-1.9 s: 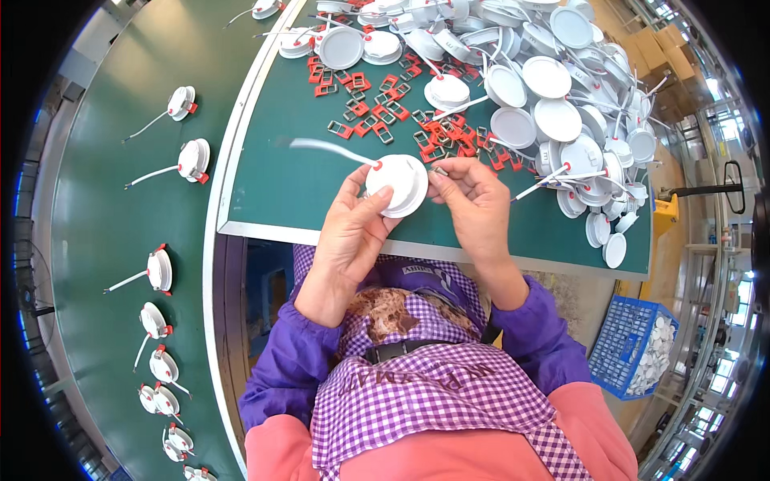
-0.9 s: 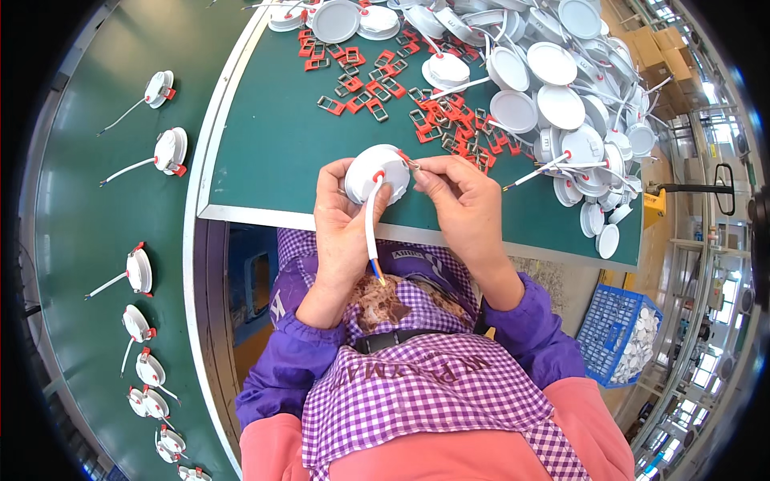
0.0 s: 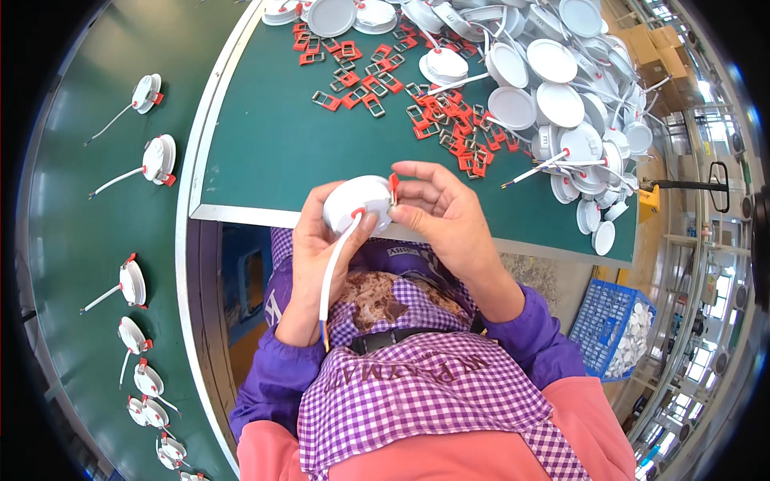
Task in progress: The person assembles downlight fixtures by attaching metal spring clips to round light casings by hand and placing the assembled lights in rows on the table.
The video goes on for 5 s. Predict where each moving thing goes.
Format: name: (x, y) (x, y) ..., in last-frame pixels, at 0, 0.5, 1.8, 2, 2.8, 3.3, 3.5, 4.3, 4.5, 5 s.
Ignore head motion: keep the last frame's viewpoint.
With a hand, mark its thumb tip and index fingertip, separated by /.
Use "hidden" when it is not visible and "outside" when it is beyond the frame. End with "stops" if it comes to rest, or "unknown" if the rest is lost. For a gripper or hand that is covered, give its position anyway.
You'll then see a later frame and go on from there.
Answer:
white round downlight with cable: (359, 206) (352, 221) (377, 196) (378, 195) (381, 189) (383, 205) (374, 233) (137, 247) (113, 262) (148, 315)
red metal spring clip: hidden hidden (404, 165) (402, 174) (402, 174) (409, 184) (399, 203) hidden hidden hidden
red metal spring clip: hidden hidden hidden hidden hidden hidden hidden (470, 142) (440, 132) (468, 129)
left hand: (376, 219)/(355, 187) (370, 227)/(356, 201) (394, 205)/(381, 177) (394, 205)/(381, 180) (394, 205)/(385, 180) (396, 220)/(389, 194) (392, 249)/(384, 217) (136, 244)/(127, 241) (116, 259)/(107, 259) (323, 79)/(317, 78)
right hand: (390, 212)/(397, 171) (403, 219)/(403, 183) (417, 172)/(412, 167) (414, 187)/(407, 174) (415, 197)/(413, 188) (415, 206)/(421, 158) (407, 228)/(405, 189) (482, 171)/(477, 148) (446, 157)/(442, 141) (466, 131)/(470, 129)

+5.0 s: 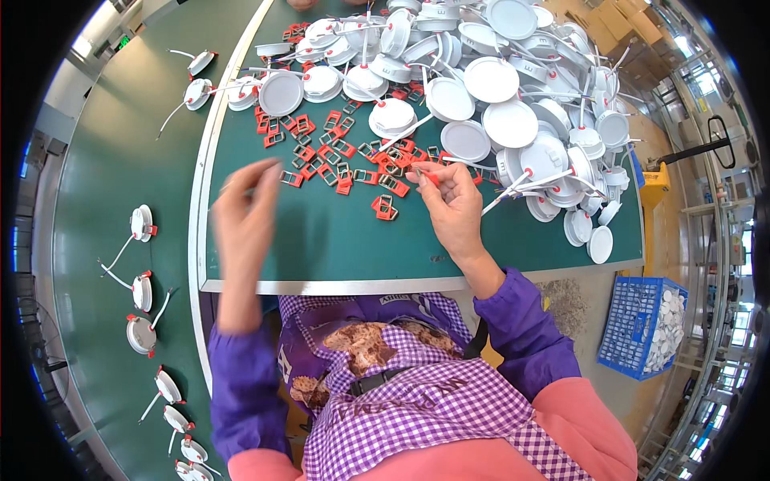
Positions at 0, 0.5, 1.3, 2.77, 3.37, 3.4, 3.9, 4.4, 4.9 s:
white round downlight with cable: (392, 119) (392, 119) (371, 131) (342, 231) (341, 256) (341, 258) (310, 250) (318, 248) (324, 249)
red metal spring clip: (422, 176) (424, 167) (425, 159) (362, 211) (361, 232) (362, 235) (341, 252) hidden hidden
red metal spring clip: hidden hidden hidden hidden hidden hidden hidden (390, 173) (377, 189)
left hand: (273, 170)/(271, 166) (370, 80)/(364, 83) (366, 109)/(353, 104) (352, 237)/(341, 217) (352, 263)/(343, 239) (352, 268)/(343, 244) (309, 260)/(296, 236) (318, 259)/(311, 236) (327, 250)/(318, 229)
right hand: (420, 179)/(425, 175) (421, 180)/(425, 173) (432, 167)/(430, 158) (372, 229)/(371, 221) (363, 252)/(366, 219) (362, 255)/(365, 223) (397, 206)/(396, 194) (405, 194)/(395, 188) (391, 195)/(391, 191)

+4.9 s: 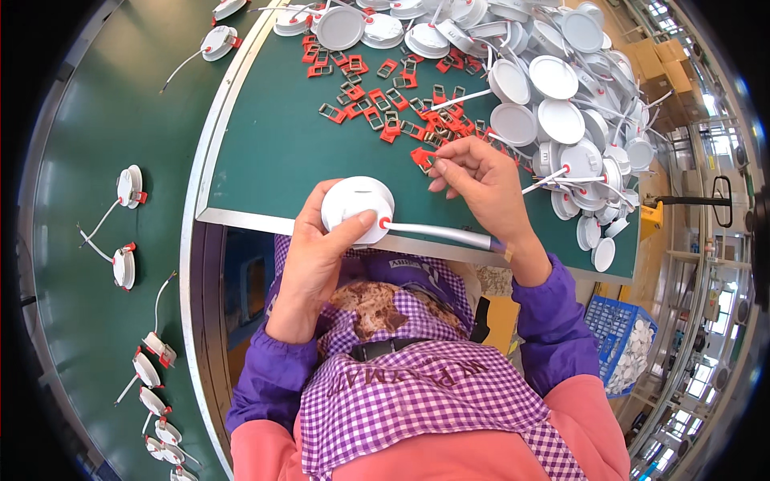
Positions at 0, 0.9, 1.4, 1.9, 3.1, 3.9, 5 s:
white round downlight with cable: (357, 209) (381, 197) (381, 204) (359, 195) (136, 237) stops
bunch of white downlights with cables: hidden hidden hidden (577, 157) (577, 157) (577, 155) (472, 30)
red metal spring clip: (426, 155) (406, 181) (412, 185) (387, 172) hidden hidden hidden
red metal spring clip: hidden (418, 156) (418, 156) (418, 156) (558, 219) (613, 249) (516, 153)
left hand: (367, 211)/(356, 186) (405, 207)/(395, 186) (405, 218)/(398, 196) (382, 213)/(370, 184) (503, 195)/(530, 125) (564, 184)/(549, 168) (442, 27)/(426, 36)
right hand: (442, 165)/(440, 160) (420, 200)/(418, 189) (417, 207)/(424, 169) (424, 199)/(419, 175) (557, 225)/(567, 222) (609, 256)/(611, 254) (519, 161)/(522, 158)

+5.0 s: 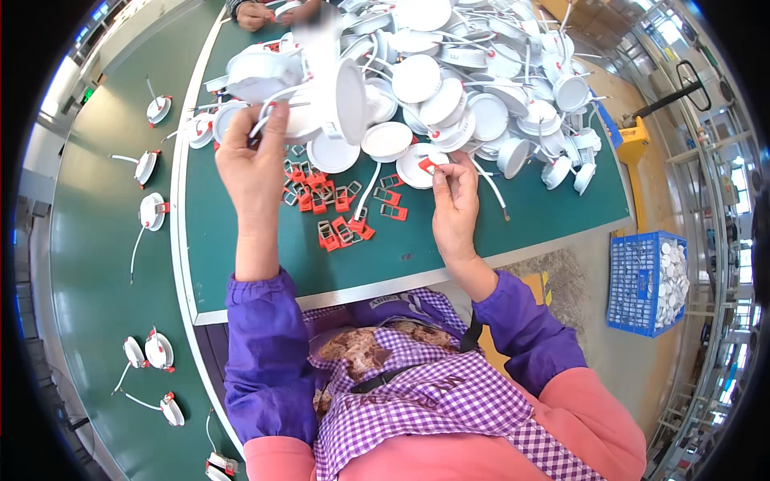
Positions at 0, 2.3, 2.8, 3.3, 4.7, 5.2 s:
white round downlight with cable: hidden (281, 248) (281, 248) (281, 248) (284, 273) (286, 275)
bunch of white downlights with cables: (307, 90) (270, 154) stops
red metal spring clip: (428, 166) hidden hidden hidden (316, 252) (315, 253)

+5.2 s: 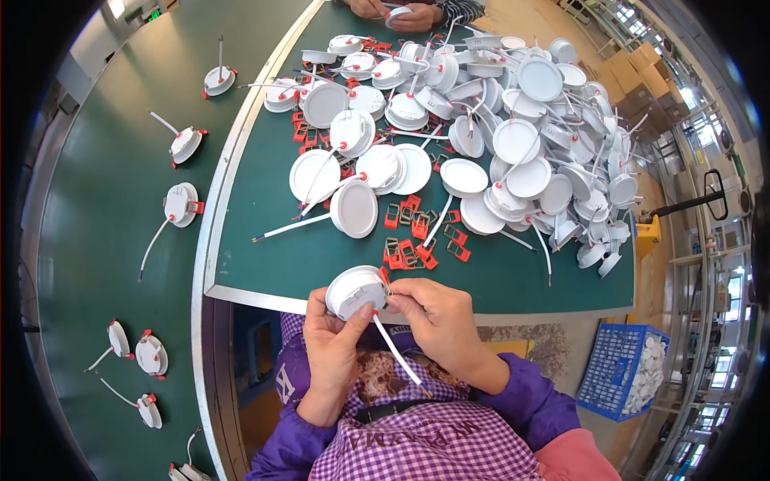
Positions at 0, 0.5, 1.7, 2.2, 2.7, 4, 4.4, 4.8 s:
white round downlight with cable: (357, 293) (355, 290) (354, 290) (358, 292) (351, 298) (378, 304) (384, 302) (385, 297)
red metal spring clip: (385, 279) (385, 269) (378, 274) (387, 273) (383, 299) hidden hidden hidden
red metal spring clip: (458, 250) (458, 250) (458, 250) (458, 250) (458, 250) (459, 235) (418, 279) (410, 279)
left hand: (367, 307)/(345, 289) (368, 305)/(347, 288) (370, 304)/(349, 288) (368, 308)/(350, 283) (345, 318)/(337, 287) (389, 318)/(378, 292) (398, 315)/(386, 294) (401, 310)/(386, 290)
right hand: (395, 301)/(393, 287) (400, 289)/(395, 275) (393, 293)/(389, 282) (392, 290)/(396, 261) (380, 312)/(377, 293) (457, 261)/(461, 256) (436, 285)/(430, 270) (428, 292)/(420, 282)

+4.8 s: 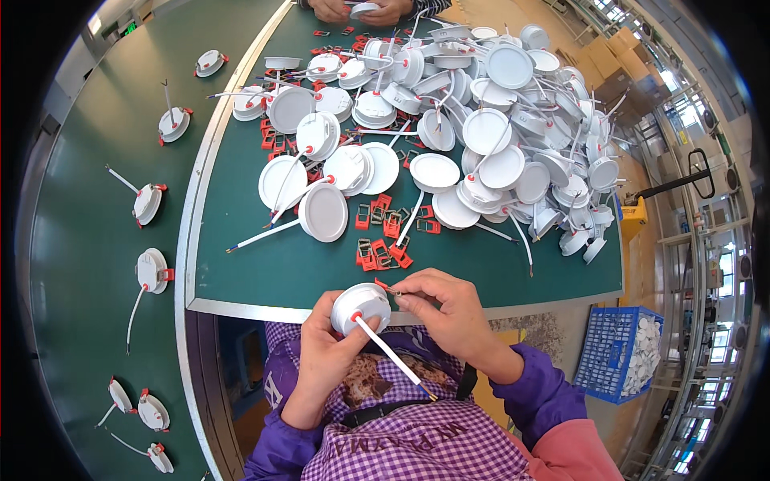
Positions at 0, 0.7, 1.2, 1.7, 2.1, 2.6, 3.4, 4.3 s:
white round downlight with cable: (361, 309) (363, 297) (361, 292) (358, 297) (353, 301) (311, 294) (122, 367) (122, 367)
white round downlight with cable: (322, 212) (322, 212) (322, 212) (322, 212) (322, 212) (322, 212) (322, 212) (289, 211)
red metal spring clip: (386, 287) (383, 287) (386, 286) (387, 294) (379, 295) (334, 299) hidden hidden
red metal spring clip: hidden (404, 248) (404, 248) (404, 248) (404, 248) (406, 243) (408, 223) (439, 226)
left hand: (379, 320)/(363, 300) (376, 314)/(364, 292) (373, 316)/(367, 290) (375, 330)/(366, 303) (370, 331)/(357, 304) (322, 328)/(312, 293) (107, 394)/(90, 384) (307, 216)/(302, 170)
right hand: (405, 299)/(397, 290) (400, 302)/(393, 291) (400, 305)/(394, 292) (392, 311)/(393, 270) (384, 317)/(381, 276) (422, 261)/(423, 247) (421, 237)/(417, 226) (447, 236)/(443, 224)

